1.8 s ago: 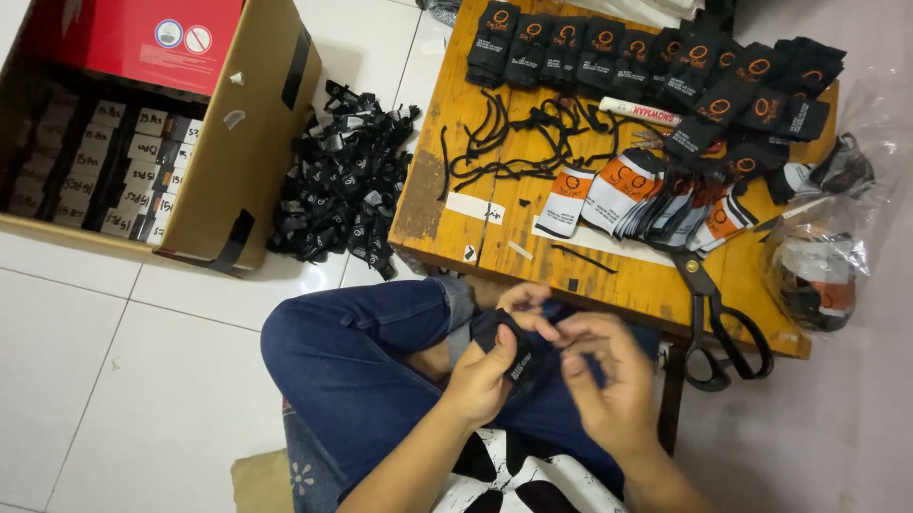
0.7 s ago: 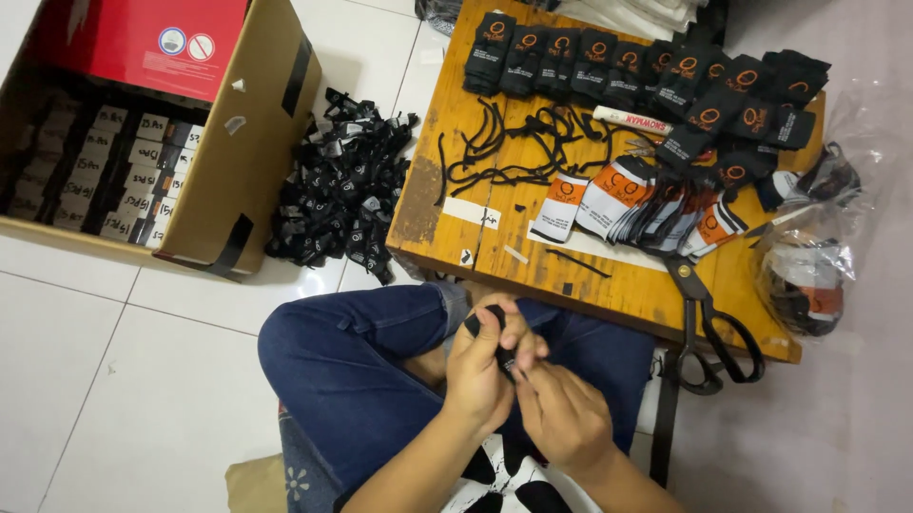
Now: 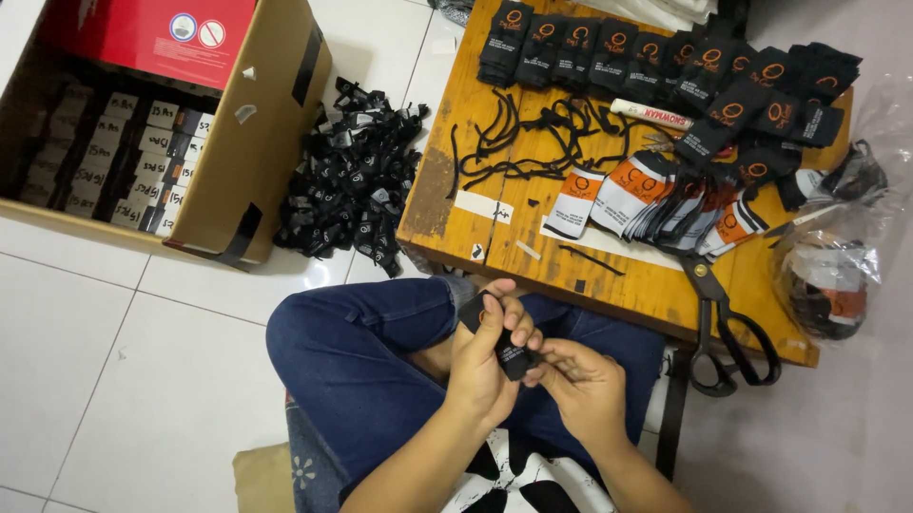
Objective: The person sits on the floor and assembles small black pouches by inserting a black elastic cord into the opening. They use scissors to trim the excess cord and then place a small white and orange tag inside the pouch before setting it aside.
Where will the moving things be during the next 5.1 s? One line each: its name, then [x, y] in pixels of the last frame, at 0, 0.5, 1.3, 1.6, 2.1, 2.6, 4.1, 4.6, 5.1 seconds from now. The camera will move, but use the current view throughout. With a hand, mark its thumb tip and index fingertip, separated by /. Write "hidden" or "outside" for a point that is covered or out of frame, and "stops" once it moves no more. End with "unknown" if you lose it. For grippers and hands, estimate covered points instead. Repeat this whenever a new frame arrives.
stack of black fabric labels: [502, 339] [499, 337] [492, 337] [494, 333] [503, 334] [509, 333] [504, 334] [517, 341] [527, 349]
fabric label with white and orange back: [572, 204] [572, 204] [563, 205] [536, 310] [505, 334] [509, 333] hidden hidden hidden
fabric label with white and orange back: [623, 195] [623, 195] [623, 195] [623, 195] [623, 195] [623, 195] [567, 297] [569, 351] [533, 360]
left hand: [487, 297]/[510, 286] [488, 295]/[517, 297] [431, 291]/[504, 291] [423, 304]/[504, 285] [527, 329]/[523, 288] [498, 307]/[520, 285] [507, 318]/[527, 294] [553, 353]/[544, 352] [503, 347]/[554, 294]
right hand: [534, 368]/[535, 350] [528, 367]/[536, 355] [574, 229]/[562, 215] [570, 329]/[579, 309] [532, 346]/[542, 348] [531, 354]/[538, 330] [589, 315]/[581, 294] [556, 355]/[561, 307] [535, 354]/[541, 334]

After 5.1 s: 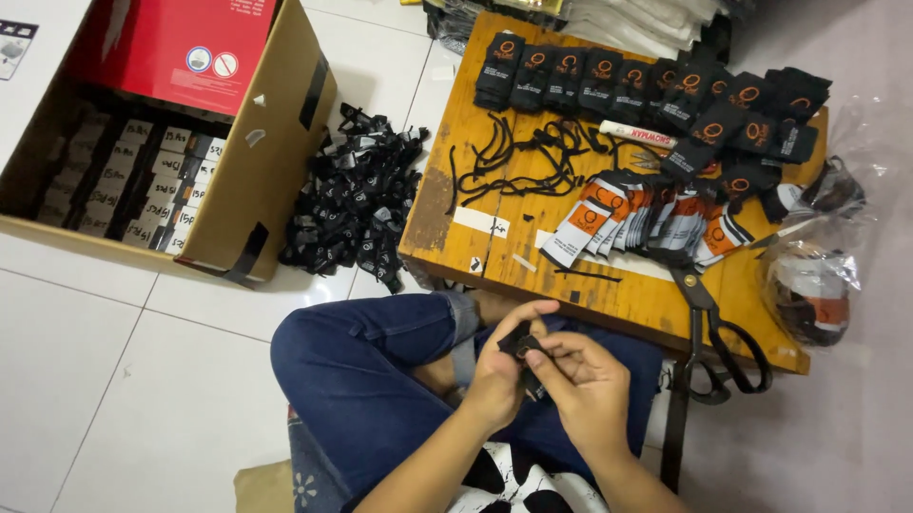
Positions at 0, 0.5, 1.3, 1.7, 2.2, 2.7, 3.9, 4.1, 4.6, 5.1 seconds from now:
stack of black fabric labels: [526, 359] [533, 352] [513, 353] [507, 349] stops
left hand: [502, 355]/[552, 305] [514, 328]/[553, 308] [501, 321]/[518, 281] [483, 314]/[512, 328] [493, 310]/[507, 334] [496, 310]/[504, 333] [486, 305]/[500, 332] [485, 304]/[498, 331] [496, 315]/[506, 332] [494, 311]/[507, 331]
right hand: [535, 365]/[540, 345] [533, 351]/[556, 323] [533, 374]/[533, 345] [536, 374]/[537, 362] [519, 397]/[520, 375] [532, 392]/[511, 380] [522, 390]/[528, 388] [526, 385]/[528, 386] [517, 390]/[514, 364] [518, 378]/[516, 363]

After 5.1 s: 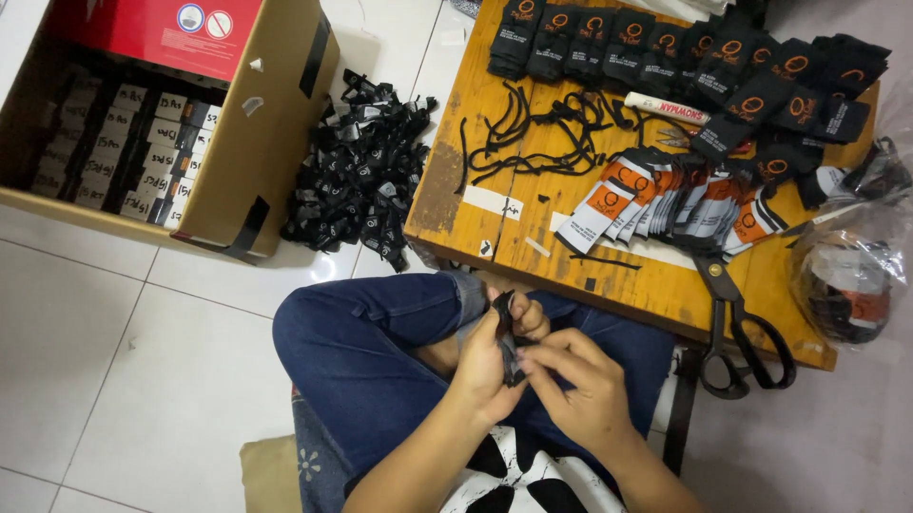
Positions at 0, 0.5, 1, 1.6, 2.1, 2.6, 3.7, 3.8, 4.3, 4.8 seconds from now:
left hand: [502, 295]/[516, 317] [497, 291]/[510, 316] [497, 291]/[510, 315] [494, 287]/[506, 313] [493, 286]/[508, 312] [494, 287]/[509, 309] [495, 287]/[510, 312] [493, 286]/[509, 312] [495, 289]/[511, 308] [481, 289]/[518, 309]
right hand: [527, 366]/[525, 351] [533, 379]/[523, 361] [538, 370]/[537, 364] [526, 379]/[521, 360] [528, 363]/[524, 353] [514, 384]/[520, 351] [530, 367]/[526, 357] [532, 368]/[520, 355] [524, 363]/[521, 349] [519, 376]/[521, 342]

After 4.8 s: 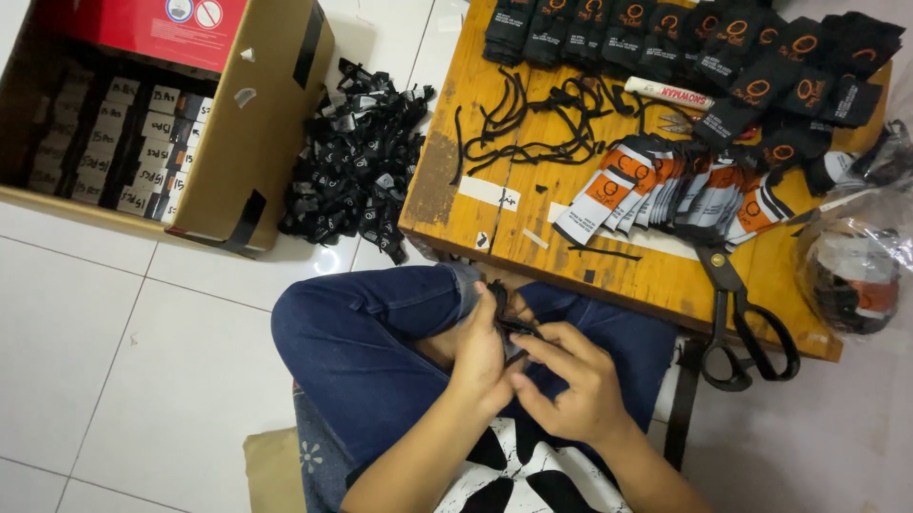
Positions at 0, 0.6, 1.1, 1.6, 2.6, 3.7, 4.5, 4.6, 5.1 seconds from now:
stack of black fabric labels: [508, 326] [507, 328] [511, 323] [522, 328] [584, 318] [560, 311] [514, 344] [504, 337] [512, 333]
left hand: [477, 283]/[515, 304] [470, 284]/[509, 299] [474, 305]/[512, 302] [502, 323]/[526, 314] [560, 334]/[567, 294] [557, 333]/[552, 324] [500, 316]/[524, 272] [482, 307]/[504, 263] [494, 300]/[496, 251]
right hand: [516, 372]/[518, 338] [505, 372]/[511, 347] [522, 352]/[538, 319] [548, 335]/[542, 313] [597, 316]/[596, 296] [573, 317]/[554, 294] [529, 357]/[536, 339] [523, 365]/[531, 342] [531, 359]/[536, 333]

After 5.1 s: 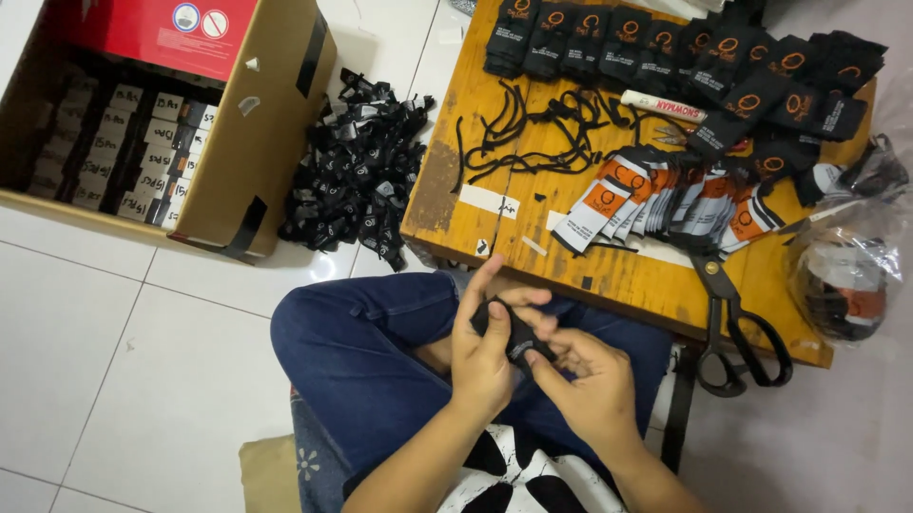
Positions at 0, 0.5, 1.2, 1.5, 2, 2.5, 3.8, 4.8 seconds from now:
stack of black fabric labels: [514, 338] [494, 327] [505, 343] [500, 345] [500, 336] [503, 334] [500, 341] [515, 330]
left hand: [496, 304]/[498, 257] [449, 284]/[486, 259] [496, 315]/[524, 287] [467, 302]/[496, 270] [501, 310]/[504, 272] [511, 309]/[510, 271] [472, 287]/[493, 284] [530, 342]/[536, 278]
right hand: [532, 363]/[537, 338] [525, 354]/[523, 342] [531, 370]/[533, 356] [527, 394]/[524, 347] [528, 372]/[527, 344] [528, 364]/[531, 334] [527, 377]/[533, 350] [539, 360]/[543, 340]

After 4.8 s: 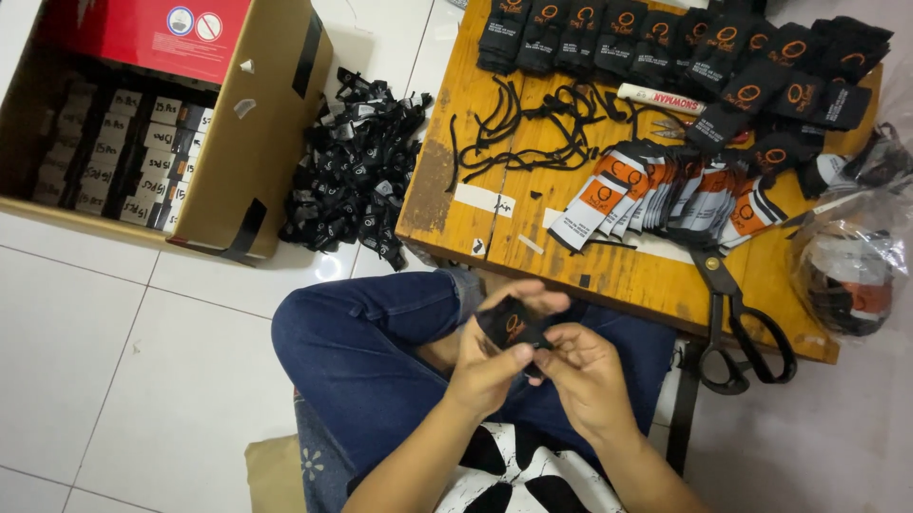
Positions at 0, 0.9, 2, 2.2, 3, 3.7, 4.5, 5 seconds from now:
stack of black fabric labels: [515, 332] [538, 341] [542, 348] [520, 333] [551, 346] [519, 342] [543, 354] [537, 344]
left hand: [528, 346]/[535, 279] [555, 393]/[554, 283] [546, 352]/[575, 319] [535, 336]/[554, 304] [558, 366]/[575, 349] [529, 314]/[543, 305] [545, 363]/[563, 298] [541, 347]/[563, 350]
right hand: [540, 362]/[544, 342] [555, 369]/[562, 350] [553, 373]/[559, 350] [544, 372]/[560, 342] [547, 399]/[521, 323] [531, 390]/[536, 380] [559, 360]/[552, 322] [561, 322]/[559, 302]

